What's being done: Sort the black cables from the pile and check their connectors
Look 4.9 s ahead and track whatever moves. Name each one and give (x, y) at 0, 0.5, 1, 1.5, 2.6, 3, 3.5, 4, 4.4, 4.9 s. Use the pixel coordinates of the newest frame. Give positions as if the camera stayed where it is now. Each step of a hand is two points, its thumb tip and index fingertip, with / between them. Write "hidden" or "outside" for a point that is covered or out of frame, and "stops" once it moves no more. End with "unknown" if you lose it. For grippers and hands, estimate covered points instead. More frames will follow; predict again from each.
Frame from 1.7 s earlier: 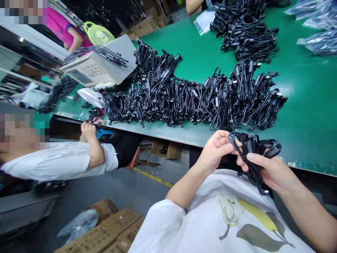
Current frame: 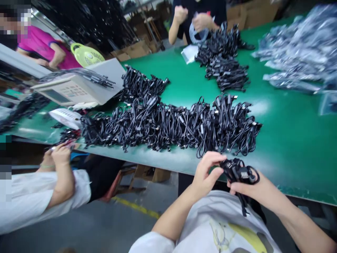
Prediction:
bunch of coiled black cables: (240, 176) (232, 71) (226, 70) hidden hidden hidden hidden hidden hidden hidden
coiled black USB cable: hidden hidden hidden hidden (261, 148) (260, 170) (239, 181) (239, 181) (236, 181) (236, 177)
left hand: (222, 169)/(226, 158) (196, 165)/(203, 161) (197, 164)/(203, 159) (226, 177)/(235, 176) (255, 184)/(257, 182) (249, 175)/(242, 169) (241, 179)/(232, 167) (226, 169)/(224, 159) (239, 180)/(227, 166) (232, 169)/(230, 165)
right hand: (230, 184)/(232, 187) (233, 79)/(239, 68) (234, 73)/(238, 68) (234, 140)/(256, 123) (267, 152)/(267, 151) (254, 176)/(250, 177) (235, 182)/(234, 192) (243, 186)/(237, 197) (225, 191)/(227, 195) (228, 185)/(228, 190)

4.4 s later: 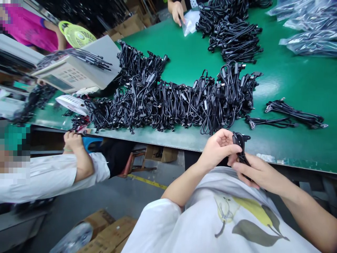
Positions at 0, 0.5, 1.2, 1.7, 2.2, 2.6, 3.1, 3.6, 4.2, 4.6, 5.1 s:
coiled black USB cable: (242, 153) (243, 150) (239, 145) (244, 159) (252, 142) (265, 138) (266, 137) (299, 142) (336, 128) (274, 155) (251, 174)
coiled black USB cable: (295, 112) (295, 112) (295, 112) (295, 112) (295, 112) (295, 112) (295, 112) (295, 112) (299, 110) (244, 152) (231, 148)
left hand: (246, 150)/(233, 141) (239, 140)/(236, 139) (237, 145)/(234, 141) (235, 144)/(228, 136) (235, 148)/(230, 139) (251, 168)/(247, 168) (252, 169)/(248, 169) (247, 163)/(246, 166) (254, 155)/(251, 153) (241, 149)/(231, 143) (228, 143)/(222, 139)
right hand: (231, 163)/(232, 168) (233, 158)/(233, 163) (237, 149)/(239, 162) (237, 148)/(233, 160) (246, 136)/(244, 138) (255, 136)/(254, 135) (256, 137)/(255, 136) (273, 139)/(270, 140) (315, 122)/(305, 117) (249, 156)/(245, 156) (243, 161)/(238, 151)

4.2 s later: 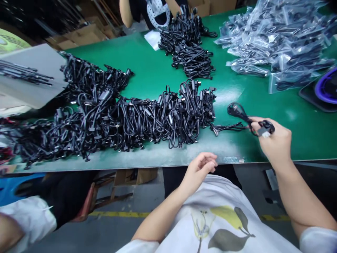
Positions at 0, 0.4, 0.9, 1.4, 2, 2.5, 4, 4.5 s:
coiled black USB cable: (266, 128) (232, 156) (215, 179) (213, 182) (213, 182) (212, 155) (268, 119) (262, 153)
coiled black USB cable: (243, 116) (209, 159) (197, 157) (195, 161) (195, 159) (205, 162) (262, 110) (251, 141)
coiled black USB cable: (239, 123) (239, 123) (239, 123) (239, 123) (239, 123) (239, 123) (246, 115) (231, 145)
left hand: (215, 160)/(216, 158) (202, 158)/(197, 152) (191, 154)/(188, 150) (191, 158)/(187, 153) (192, 156)/(190, 150) (193, 154)/(198, 146) (213, 170)/(215, 170) (213, 160)/(207, 153)
right hand: (254, 125)/(249, 121) (213, 161)/(212, 162) (210, 168)/(203, 159) (206, 170)/(201, 163) (206, 173)/(201, 166) (200, 160)/(199, 162) (257, 119)/(260, 118) (239, 148)/(240, 144)

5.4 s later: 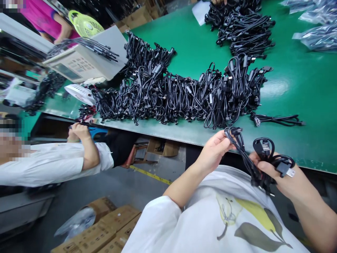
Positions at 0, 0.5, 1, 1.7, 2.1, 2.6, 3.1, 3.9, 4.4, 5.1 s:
coiled black USB cable: (282, 167) hidden hidden (267, 159) (266, 153) (266, 147) (267, 150) (289, 146) (290, 163) (273, 158)
coiled black USB cable: (264, 155) hidden hidden (256, 146) (255, 143) (254, 140) (267, 134) (283, 140) (289, 151) (270, 141)
coiled black USB cable: (243, 152) (240, 158) (239, 156) (239, 154) (239, 153) (240, 148) (253, 135) (282, 136) (280, 153) (256, 145)
coiled black USB cable: (277, 120) (277, 120) (277, 120) (277, 120) (277, 120) (277, 120) (277, 120) (263, 133) (259, 141) (243, 147)
left hand: (233, 138)/(234, 137) (239, 142)/(238, 144) (239, 141)/(238, 143) (241, 141)/(239, 139) (240, 140)/(235, 139) (242, 138)/(232, 136) (252, 140)/(243, 136) (265, 135)/(270, 127) (257, 146)/(248, 133) (239, 146)/(240, 138)

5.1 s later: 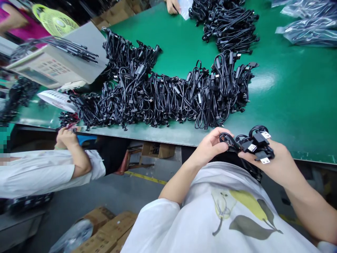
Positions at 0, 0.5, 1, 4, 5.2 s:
coiled black USB cable: (263, 155) (255, 174) (280, 152) (307, 145) (278, 173)
coiled black USB cable: (260, 137) (249, 169) (279, 134) (306, 127) (286, 160)
coiled black USB cable: (246, 144) (244, 162) (262, 141) (291, 136) (266, 163)
coiled black USB cable: (234, 145) (235, 146) (236, 149) (271, 128) (249, 149)
left hand: (229, 146)/(231, 137) (232, 149)/(232, 136) (222, 138)/(222, 132) (242, 152)/(240, 144) (229, 146)/(234, 154)
right hand: (240, 153)/(247, 151) (254, 161)/(245, 152) (250, 149)/(248, 142) (261, 142)/(263, 139) (240, 158)/(247, 147)

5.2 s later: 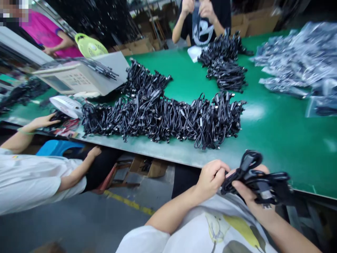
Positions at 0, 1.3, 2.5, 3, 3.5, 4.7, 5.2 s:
coiled black USB cable: hidden hidden hidden hidden (255, 146) (221, 162) (223, 171)
right hand: (233, 179)/(239, 169) (224, 64)/(226, 57) (222, 113)/(226, 99) unknown

